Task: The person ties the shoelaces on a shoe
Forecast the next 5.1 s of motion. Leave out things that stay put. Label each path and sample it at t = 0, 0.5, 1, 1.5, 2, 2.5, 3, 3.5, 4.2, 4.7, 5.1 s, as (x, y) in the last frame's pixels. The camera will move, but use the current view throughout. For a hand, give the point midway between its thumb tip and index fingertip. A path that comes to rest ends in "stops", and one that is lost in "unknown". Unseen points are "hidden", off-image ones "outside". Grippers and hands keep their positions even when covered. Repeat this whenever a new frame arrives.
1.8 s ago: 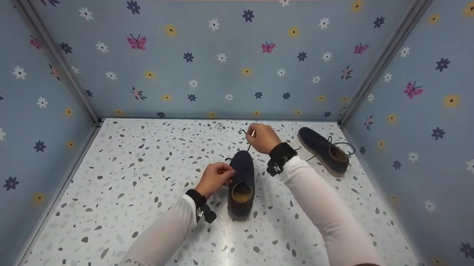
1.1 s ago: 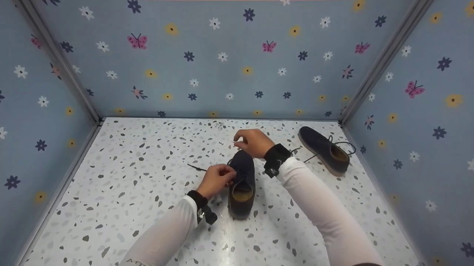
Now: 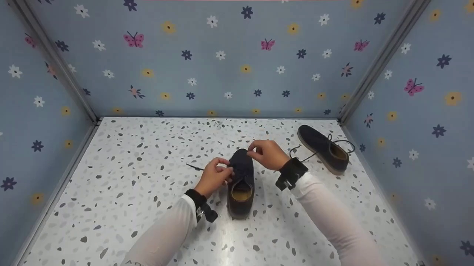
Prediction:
left hand: (226, 163) (227, 160) (226, 163) (225, 164) (226, 165) (223, 163) (214, 163) (220, 168) (219, 163) (219, 166) (222, 171)
right hand: (242, 149) (239, 153) (236, 167) (230, 174) (230, 174) (233, 172) (236, 171) (237, 171) (235, 171) (238, 165) (240, 161)

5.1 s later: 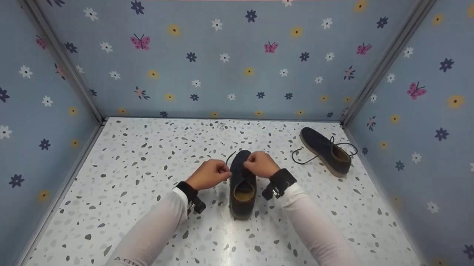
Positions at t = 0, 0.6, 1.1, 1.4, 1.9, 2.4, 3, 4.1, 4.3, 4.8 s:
left hand: (225, 171) (234, 184) (247, 197) (252, 197) (235, 174) (235, 158) stops
right hand: (243, 162) (246, 160) (247, 159) (248, 159) (246, 160) (242, 159) (243, 158) (245, 182) (246, 181) (244, 169)

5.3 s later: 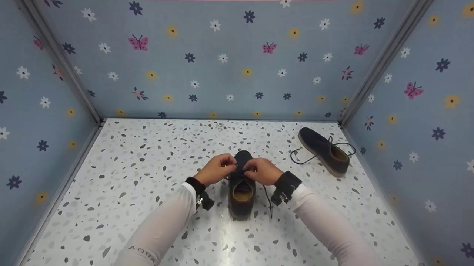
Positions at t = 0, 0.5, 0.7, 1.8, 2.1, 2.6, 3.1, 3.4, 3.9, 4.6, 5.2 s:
left hand: (231, 163) (226, 169) (226, 173) (228, 183) (229, 183) (230, 184) (230, 184) (230, 184) (230, 184) (230, 182) (233, 165)

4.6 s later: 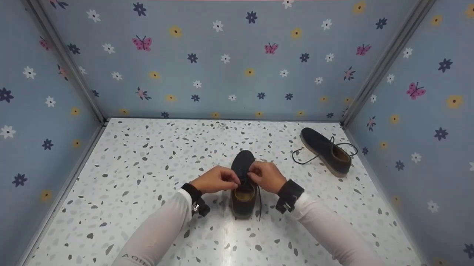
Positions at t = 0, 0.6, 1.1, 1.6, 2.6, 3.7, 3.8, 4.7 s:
left hand: (232, 182) (235, 165) (238, 170) (238, 169) (235, 168) (224, 168) (223, 168) (230, 159)
right hand: (244, 170) (244, 170) (244, 171) (247, 173) (251, 172) (266, 172) (266, 173) (259, 164)

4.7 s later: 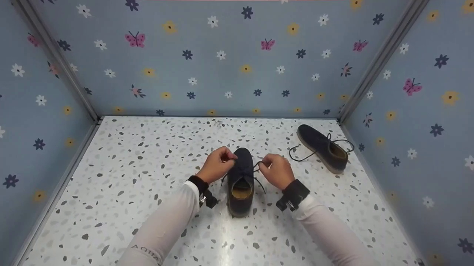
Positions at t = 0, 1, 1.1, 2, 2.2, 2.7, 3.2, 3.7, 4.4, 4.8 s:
right hand: (256, 162) (257, 162) (256, 162) (258, 158) (260, 157) (261, 154) (262, 153) (262, 157) (262, 158) (263, 163)

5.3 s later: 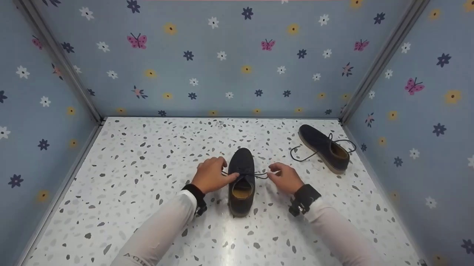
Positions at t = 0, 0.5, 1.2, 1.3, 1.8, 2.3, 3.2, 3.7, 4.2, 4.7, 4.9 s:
navy suede lace-up shoe: (241, 182) (242, 181) (228, 175) (224, 175) (204, 176) (197, 176) stops
navy suede lace-up shoe: (324, 148) (324, 148) (324, 148) (324, 148) (324, 148) (324, 148) (309, 140) (296, 135) (276, 141) (271, 148) (272, 155)
left hand: (227, 168) (230, 178) (215, 172) (211, 172) (191, 173) (183, 173) (185, 170) (218, 164) (250, 163) (245, 164) (238, 155)
right hand: (263, 167) (273, 159) (315, 146) (319, 147) (328, 154) (331, 157) (316, 154) (302, 150) (285, 157) (279, 162) (276, 167)

